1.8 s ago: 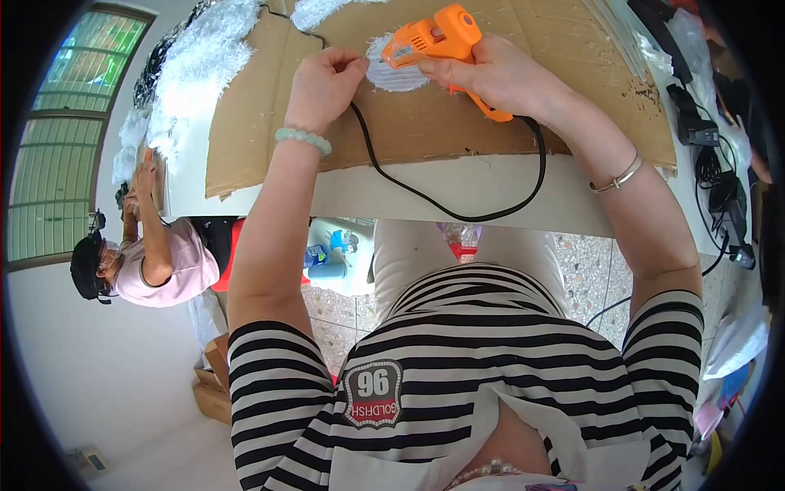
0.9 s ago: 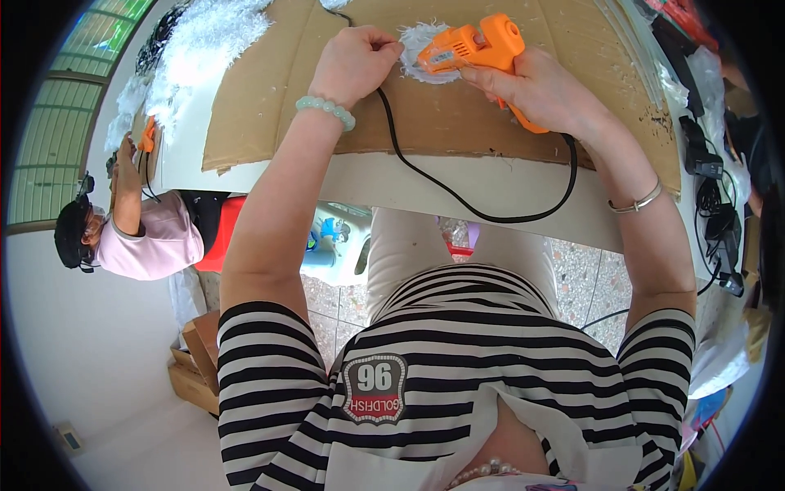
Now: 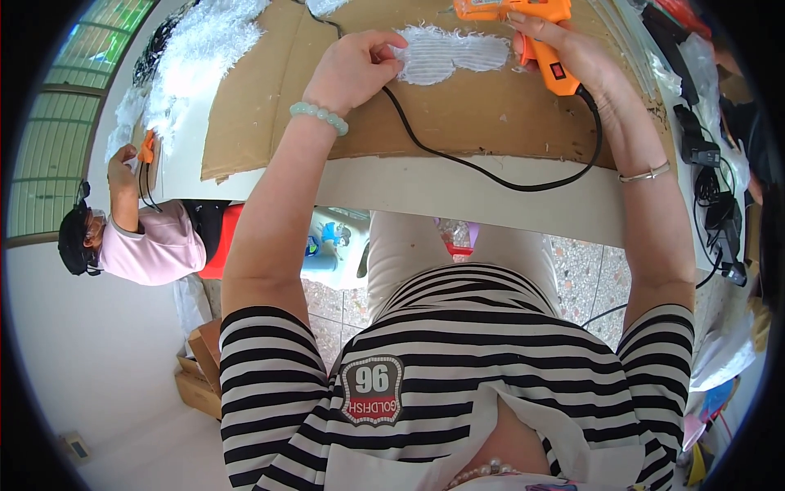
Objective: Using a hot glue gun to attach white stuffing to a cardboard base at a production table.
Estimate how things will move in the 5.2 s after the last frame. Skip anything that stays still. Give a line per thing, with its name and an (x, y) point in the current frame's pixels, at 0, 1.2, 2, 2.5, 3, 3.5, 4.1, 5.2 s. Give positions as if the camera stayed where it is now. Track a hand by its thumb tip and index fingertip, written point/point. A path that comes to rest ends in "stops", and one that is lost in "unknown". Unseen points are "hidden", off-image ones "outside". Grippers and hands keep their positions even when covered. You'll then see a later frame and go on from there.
orange hot glue gun: (530, 15) (525, 31) (508, 24) (483, 49) (477, 50) (496, 51) (535, 40) (538, 40)
white fluffy fabric piece: (449, 54) (439, 53) (439, 53) (418, 61) (416, 57) (424, 49) (442, 48) (446, 45)
left hand: (396, 63)/(400, 54) (374, 30)/(378, 25) (375, 45)/(389, 29) (381, 44)/(390, 45) (390, 51)/(397, 39) (394, 47)/(401, 48) (405, 56)/(407, 54) (420, 61)/(414, 64)
right hand: (515, 17)/(514, 40) (504, 12)/(488, 22) (491, 31)/(477, 39) (463, 70)/(475, 77) (460, 75)/(483, 84) (477, 78)/(496, 84) (523, 65)/(531, 75) (522, 64)/(535, 75)

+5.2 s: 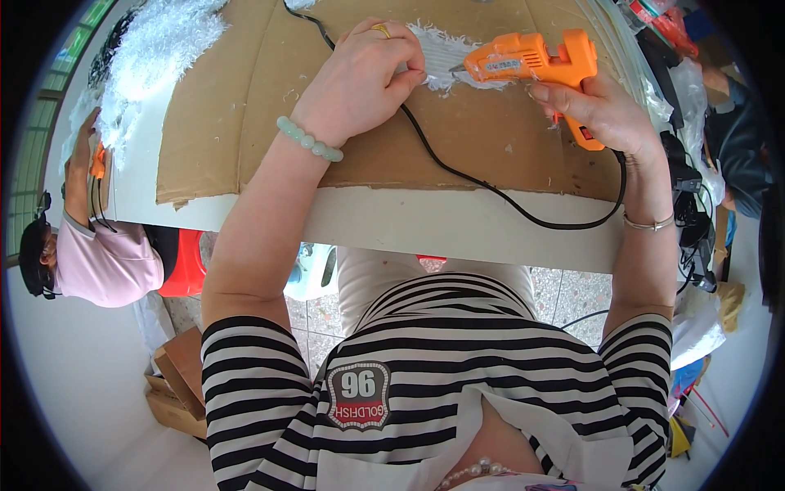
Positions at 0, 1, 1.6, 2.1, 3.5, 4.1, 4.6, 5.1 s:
orange hot glue gun: (552, 65) (536, 69) (525, 72) (499, 65) (584, 57) (545, 42) stops
white fluffy fabric piece: (446, 56) (438, 57) (429, 58) (419, 61) (449, 62) (466, 61) (452, 57) (457, 58)
left hand: (414, 71)/(407, 75) (412, 69)/(407, 64) (379, 43)/(403, 27) (371, 50)/(408, 30) (373, 48)/(403, 39) (419, 89)/(425, 78) (402, 58)/(397, 58) (416, 69)/(410, 50)
right hand: (533, 89)/(540, 99) (520, 96)/(525, 101) (506, 96)/(516, 101) (483, 95)/(496, 95) (573, 29)/(549, 34) (529, 17)/(511, 22) (525, 22)/(500, 34) (524, 21)/(500, 40)

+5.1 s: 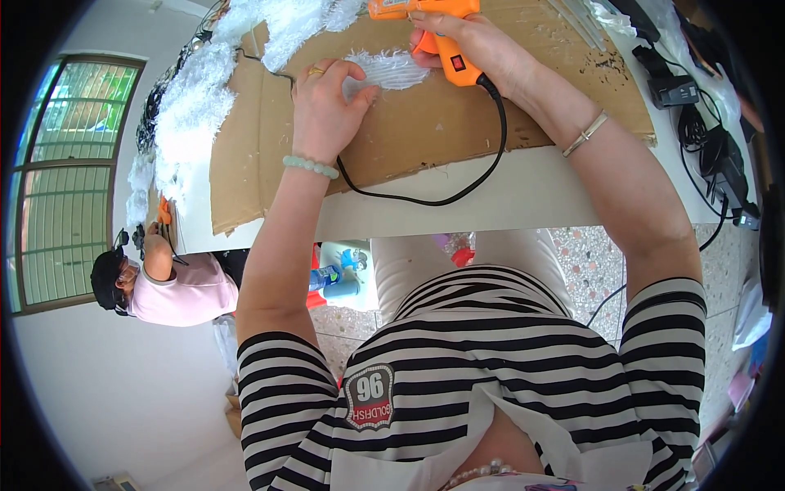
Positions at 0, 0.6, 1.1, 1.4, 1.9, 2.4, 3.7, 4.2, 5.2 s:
left hand: (369, 90)/(356, 77) (348, 112)/(338, 103) (373, 121)/(359, 102) (373, 122)/(354, 104) (375, 115)/(359, 100) (374, 114)/(359, 92) (318, 101)/(320, 93) (335, 88)/(330, 83) (332, 79)/(331, 75)
right hand: (414, 14)/(413, 38) (406, 16)/(405, 27) stops

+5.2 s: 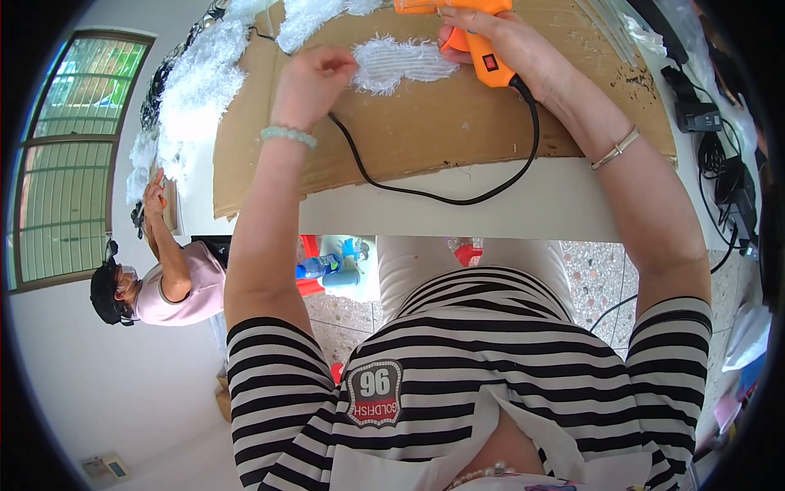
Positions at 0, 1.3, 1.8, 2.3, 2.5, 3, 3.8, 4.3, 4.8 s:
orange hot glue gun: (476, 22) (551, 36) (548, 46) (542, 49) (546, 49) (548, 58) (512, 52) (507, 44) (496, 48)
white fluffy fabric piece: (400, 61) (429, 61) (428, 63) (424, 62) (424, 63) (422, 63) (415, 63) (411, 65) (408, 64)
left hand: (351, 64)/(350, 60) (394, 56)/(404, 51) (397, 56)/(403, 54) (387, 55)/(402, 48) (387, 57)/(402, 48) (389, 58)/(394, 48) (386, 57)/(395, 46) (384, 57)/(395, 46) (379, 58)/(395, 42)
right hand: (443, 12)/(431, 17) (536, 52)/(527, 47) (527, 68)/(535, 64) (524, 73)/(539, 76) (531, 75)/(546, 79) (535, 87)/(548, 93) (498, 86)/(512, 75) (494, 79)/(509, 75) (483, 80)/(497, 70)

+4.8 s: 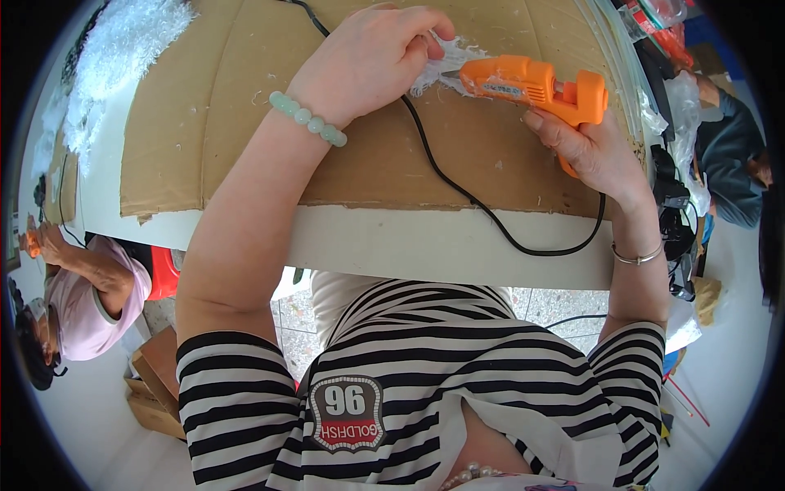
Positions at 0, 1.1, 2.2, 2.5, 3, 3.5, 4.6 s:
orange hot glue gun: (549, 91) (603, 79) (590, 71) (591, 72) (589, 71) (593, 73) (585, 72)
white fluffy fabric piece: (446, 64) (454, 62) (445, 54) (467, 58) (441, 51) (456, 51) (422, 54)
left hand: (416, 44)/(441, 32) (413, 59)/(424, 52) (406, 58)/(408, 42) (446, 75)/(452, 58) (425, 51)/(419, 42) (459, 51)/(444, 35) (425, 39)/(427, 37)
right hand: (530, 120)/(533, 107) (602, 53)/(576, 55) (589, 49)/(554, 66) (587, 50)/(553, 69) (585, 50)/(551, 67) (591, 53)/(555, 67) (578, 46)/(550, 36)

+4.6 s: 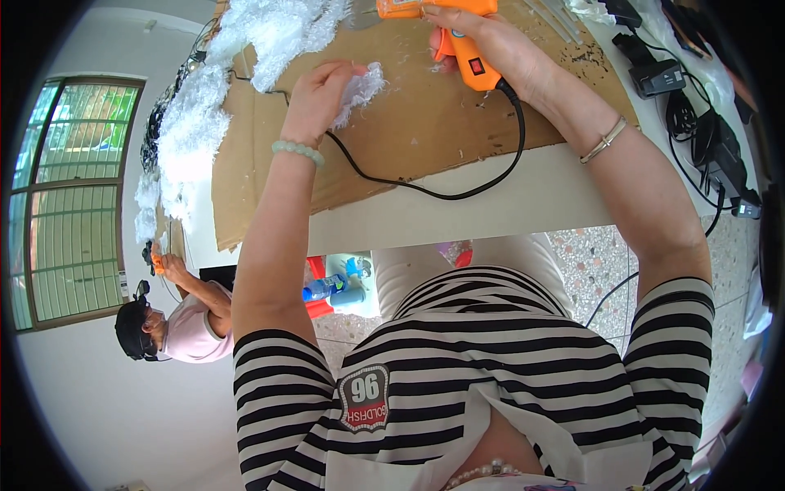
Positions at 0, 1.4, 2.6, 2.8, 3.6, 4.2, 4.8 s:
orange hot glue gun: (457, 22) (456, 21) (458, 20) (458, 18) (461, 10) (457, 4) (457, 1)
white fluffy fabric piece: (361, 90) (352, 93) (360, 94) (348, 96) (358, 94) (355, 88) (228, 166)
left hand: (356, 78)/(361, 75) (332, 81)/(332, 61) (355, 79)/(350, 71) (332, 65)/(332, 60) (325, 93)/(318, 90) (327, 87)/(311, 54) (201, 178)/(203, 182)

